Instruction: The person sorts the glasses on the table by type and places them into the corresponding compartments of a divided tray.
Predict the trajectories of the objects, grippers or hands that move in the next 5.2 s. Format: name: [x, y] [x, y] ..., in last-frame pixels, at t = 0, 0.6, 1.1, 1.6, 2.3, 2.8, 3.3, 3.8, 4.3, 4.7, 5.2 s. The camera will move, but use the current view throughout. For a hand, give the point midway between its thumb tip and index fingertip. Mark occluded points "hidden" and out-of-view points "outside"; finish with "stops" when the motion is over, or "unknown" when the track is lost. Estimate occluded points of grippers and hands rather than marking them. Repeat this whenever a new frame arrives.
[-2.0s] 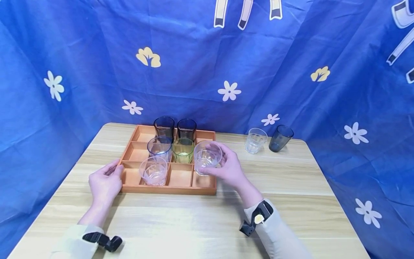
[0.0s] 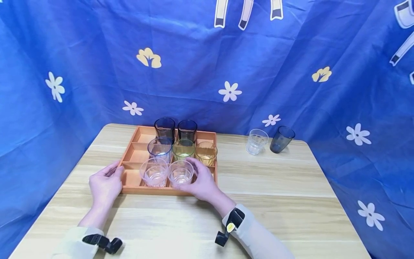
clear colorless glass: [257, 142] [257, 142] [257, 142] [257, 142] [257, 142] [257, 142] [257, 140] [258, 141] [258, 142] [256, 145] [249, 149]
right hand: [168, 173] [189, 175] [219, 163] [246, 145] [255, 138] [253, 136] [249, 137] [247, 138] [248, 138] [244, 140] [237, 146]

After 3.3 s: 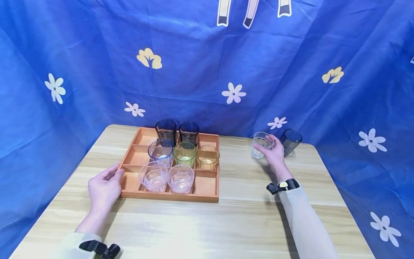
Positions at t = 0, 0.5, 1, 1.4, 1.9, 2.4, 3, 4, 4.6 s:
clear colorless glass: [261, 145] [262, 146] [262, 148] [259, 150] [252, 156] [240, 164] [224, 174] [208, 176] [207, 179]
right hand: [253, 140] [251, 141] [252, 141] [247, 144] [239, 151] [226, 160] [209, 171] [193, 176] [193, 180]

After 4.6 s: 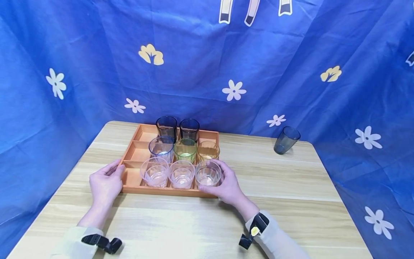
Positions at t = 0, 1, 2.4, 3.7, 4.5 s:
right hand: [193, 175] [204, 174] [256, 161] [288, 140] [279, 135]

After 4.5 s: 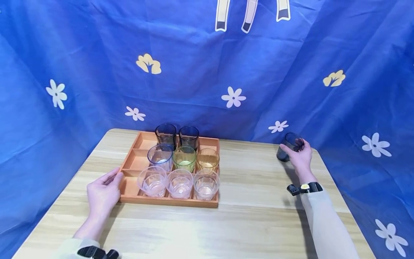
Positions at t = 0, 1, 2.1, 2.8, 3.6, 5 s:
dark smoky glass: [289, 147] [280, 137] [244, 129] [222, 128] [211, 136] [211, 139]
right hand: [282, 141] [269, 131] [231, 123] [210, 123] [197, 134] [203, 137]

